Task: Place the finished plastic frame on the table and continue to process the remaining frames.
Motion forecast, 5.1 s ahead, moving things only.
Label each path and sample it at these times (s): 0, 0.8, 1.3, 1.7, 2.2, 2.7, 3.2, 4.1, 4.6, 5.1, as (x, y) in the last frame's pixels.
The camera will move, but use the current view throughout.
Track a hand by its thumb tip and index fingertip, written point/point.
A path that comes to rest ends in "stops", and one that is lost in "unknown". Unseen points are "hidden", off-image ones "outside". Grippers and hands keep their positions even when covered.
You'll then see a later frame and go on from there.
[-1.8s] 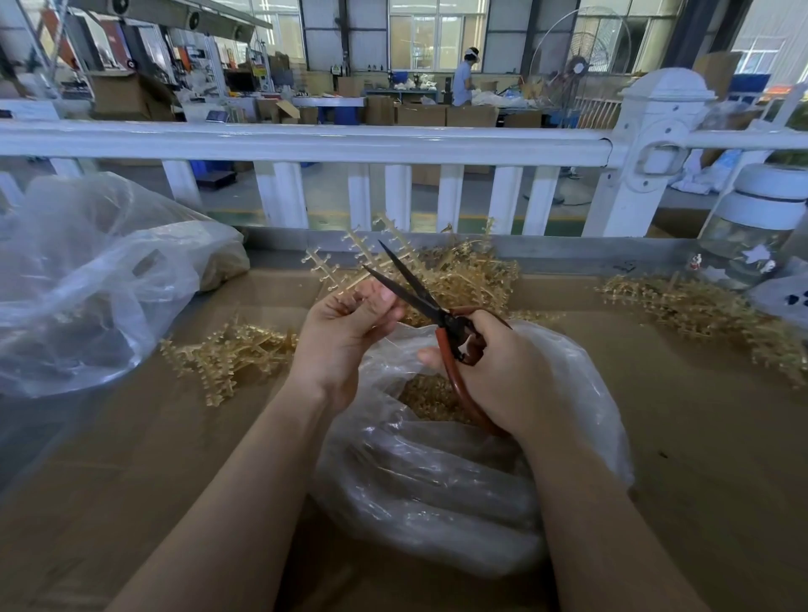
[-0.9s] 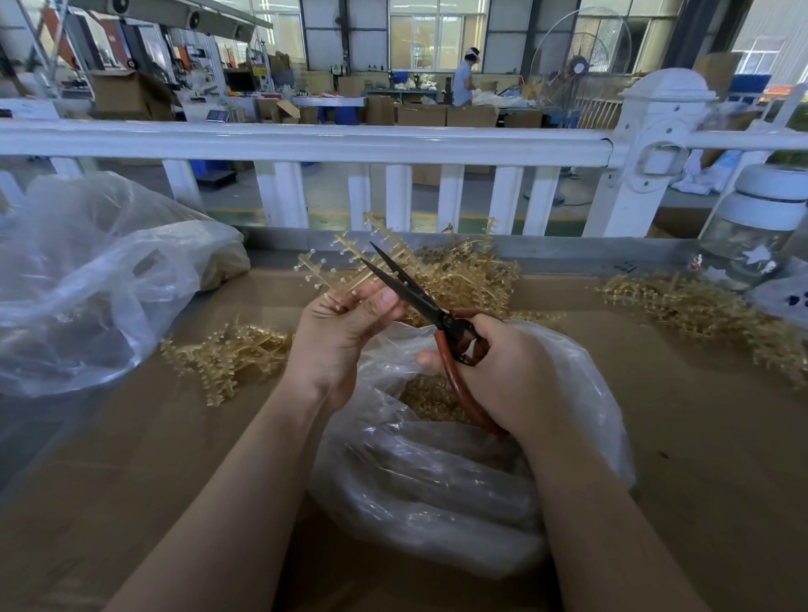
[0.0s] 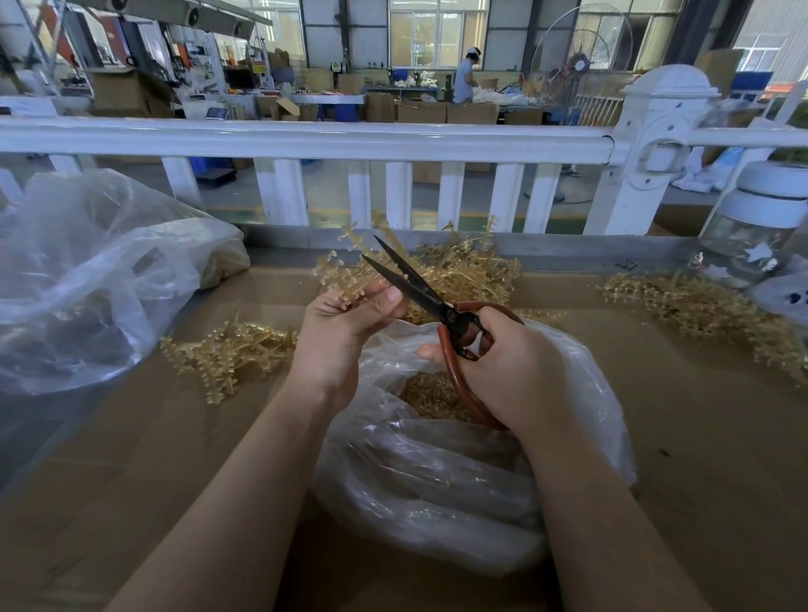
red-handled scissors: (449, 314) (448, 315) (447, 314) (447, 319) (445, 322) (469, 300) (462, 299) (446, 319) (448, 318) (449, 310)
gold branched plastic frame: (361, 265) (359, 260) (357, 259) (360, 262) (355, 263) (396, 290) (398, 289) (383, 291) stops
left hand: (401, 298)/(399, 293) (395, 293)/(394, 289) (396, 295)/(393, 290) (392, 293)/(382, 293) (386, 288)/(383, 282) (441, 324)/(435, 323) (422, 310)/(423, 319) (394, 304)/(395, 310) (396, 297)/(395, 305) (410, 314)/(411, 318)
right hand: (423, 343)/(457, 338) (425, 341)/(458, 341) (426, 346)/(465, 353) (427, 347)/(455, 349) (420, 349)/(439, 348) (437, 324)/(446, 333) (435, 324)/(449, 334) (416, 346)/(454, 334) (427, 342)/(458, 334) (422, 334)/(447, 345)

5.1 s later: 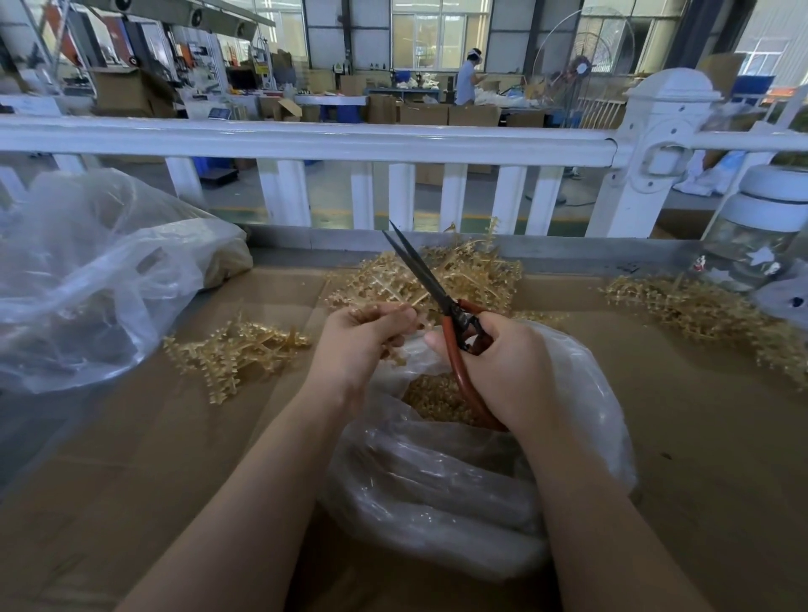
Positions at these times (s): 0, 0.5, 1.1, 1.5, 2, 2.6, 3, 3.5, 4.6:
gold branched plastic frame: (385, 297) (397, 296) (388, 294) (388, 298) (390, 298) (395, 300) (400, 306) (400, 307) (406, 313)
left hand: (413, 315)/(414, 319) (429, 316)/(427, 319) (401, 305)/(393, 308) (399, 310)/(407, 307) (404, 307)/(408, 308) (408, 312)/(407, 313) (401, 301)/(414, 295) (397, 300)/(409, 295) (410, 308)/(424, 304)
right hand: (425, 335)/(450, 346) (437, 328)/(447, 334) (424, 346)/(459, 337) (420, 355)/(457, 335) (421, 346)/(462, 341) (423, 346)/(455, 329) (429, 345)/(454, 329) (420, 351)/(451, 341) (419, 352)/(458, 349)

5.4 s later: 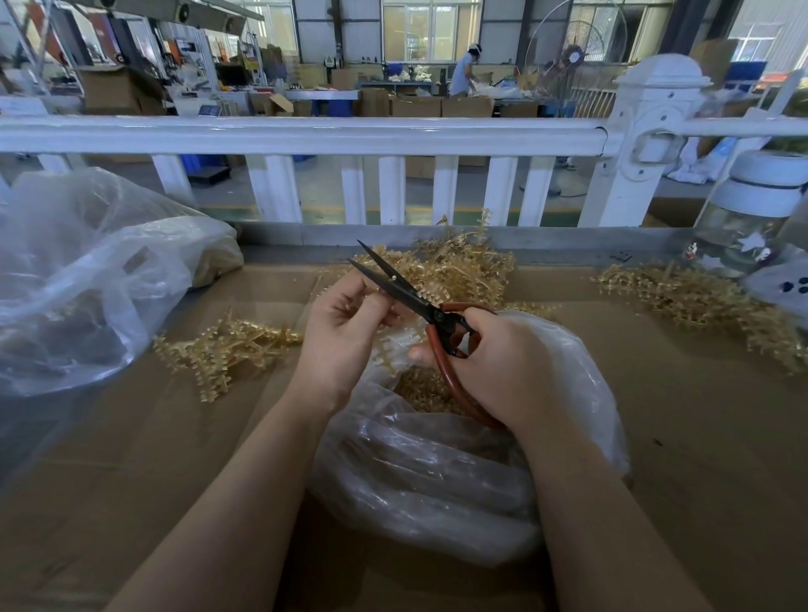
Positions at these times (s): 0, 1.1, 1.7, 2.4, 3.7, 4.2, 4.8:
red-handled scissors: (437, 317) (439, 310) (480, 284) (460, 292) (433, 317) stops
gold branched plastic frame: (394, 309) (401, 309) (427, 289) (373, 275) (357, 261) (377, 265) (382, 266)
left hand: (387, 294)/(405, 295) (394, 299)/(404, 310) (437, 345)/(439, 347) (385, 299)/(385, 286) (379, 295)/(381, 280) (385, 295)/(391, 295) (390, 300)/(398, 299)
right hand: (404, 349)/(439, 341) (418, 328)/(437, 340) (450, 303)/(458, 322) (431, 316)/(450, 323) (407, 346)/(443, 335) (410, 338)/(451, 327) (409, 341)/(451, 335)

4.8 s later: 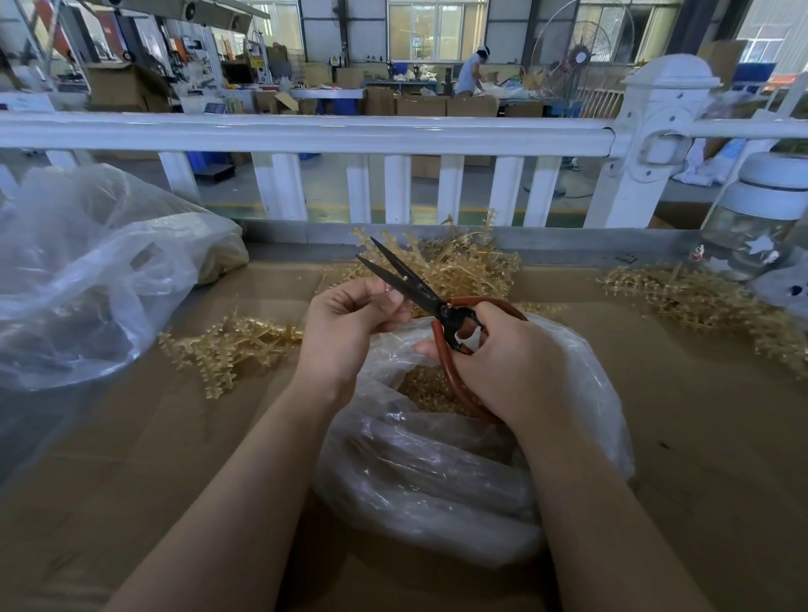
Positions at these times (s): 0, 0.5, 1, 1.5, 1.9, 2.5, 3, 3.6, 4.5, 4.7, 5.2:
red-handled scissors: (443, 312) (443, 310) (448, 299) (462, 293) (462, 290) (442, 312) stops
gold branched plastic frame: (389, 265) (390, 266) (397, 285) (407, 280) (407, 273) (396, 268) (395, 272) (389, 269) (388, 266) (402, 267) (402, 284)
left hand: (397, 299)/(405, 298) (399, 296)/(405, 297) (431, 324)/(434, 317) (441, 316)/(431, 314) (421, 295)/(418, 305) (384, 288)/(382, 285) (390, 289)/(388, 284) (384, 282)/(384, 272) (382, 285)/(382, 281) (384, 293)/(387, 291) (399, 305)/(395, 304)
right hand: (415, 340)/(457, 335) (416, 341)/(453, 337) (425, 318)/(431, 324) (441, 312)/(447, 324) (445, 306)/(452, 322) (415, 336)/(447, 327) (415, 337)/(456, 332) (413, 336)/(459, 340) (413, 337)/(459, 349) (415, 336)/(455, 329) (416, 336)/(454, 334)

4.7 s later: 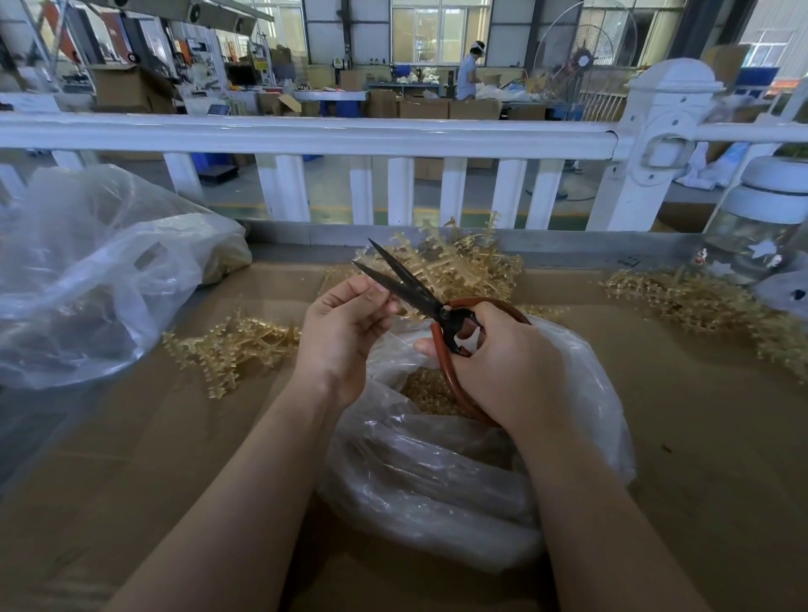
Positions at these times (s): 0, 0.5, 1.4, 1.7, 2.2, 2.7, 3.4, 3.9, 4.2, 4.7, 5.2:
gold branched plastic frame: (405, 268) (405, 285) (408, 286) (413, 289) (415, 288) (416, 291) (418, 297) (417, 299) (415, 298) (417, 298) (415, 291)
left hand: (387, 293)/(390, 292) (402, 306)/(398, 305) (408, 306)/(402, 303) (402, 304)/(398, 301) (394, 290)/(397, 292) (392, 288)/(398, 292) (391, 283)/(400, 281) (390, 284)/(399, 283) (390, 286)/(404, 282) (392, 286)/(406, 274) (373, 277)/(384, 279)
right hand: (418, 336)/(457, 330) (419, 337)/(457, 335) (415, 339)/(457, 339) (419, 338)/(461, 341) (422, 338)/(462, 343) (419, 338)/(454, 338) (411, 347)/(444, 332) (410, 345)/(438, 325) (409, 345)/(438, 333) (408, 346)/(446, 339) (412, 342)/(449, 346)

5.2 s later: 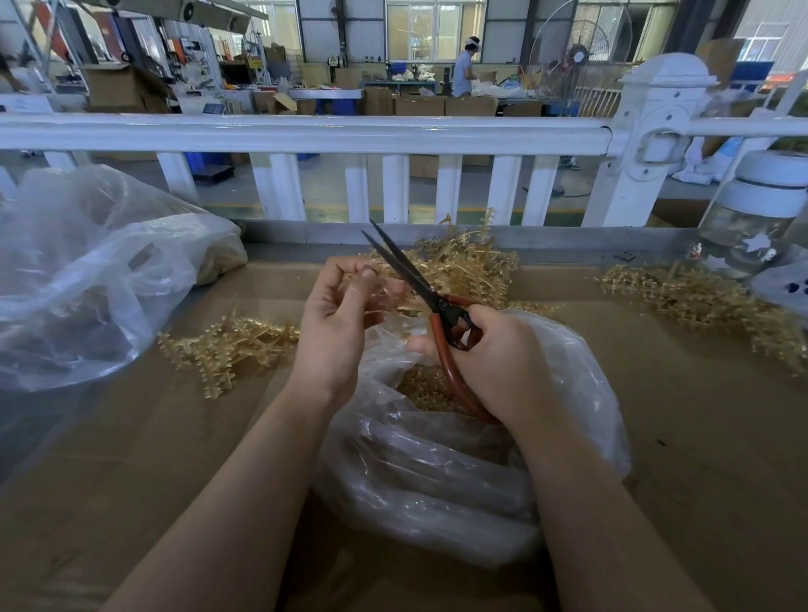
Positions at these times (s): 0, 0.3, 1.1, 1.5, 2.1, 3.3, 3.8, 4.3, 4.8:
red-handled scissors: (439, 307) (453, 296) (487, 276) (495, 271) (456, 288) (491, 266) (454, 289) (434, 308) (430, 311)
gold branched plastic frame: (409, 289) (411, 288) (423, 290) (420, 287) (408, 278) (385, 274) (363, 262) (351, 255) (357, 255)
left hand: (367, 275)/(378, 278) (351, 268)/(358, 270) (381, 296)/(389, 292) (377, 279)/(380, 282) (384, 278)/(384, 277) (401, 291)/(409, 305) (375, 275)/(384, 270) (374, 273)/(382, 273) (386, 291)/(391, 281)
right hand: (406, 340)/(444, 343) (423, 318)/(441, 331) (450, 306)/(458, 309) (462, 292)/(459, 310) (413, 323)/(432, 321) (445, 298)/(460, 292) (423, 316)/(441, 319) (406, 340)/(437, 336) (403, 347)/(439, 335)

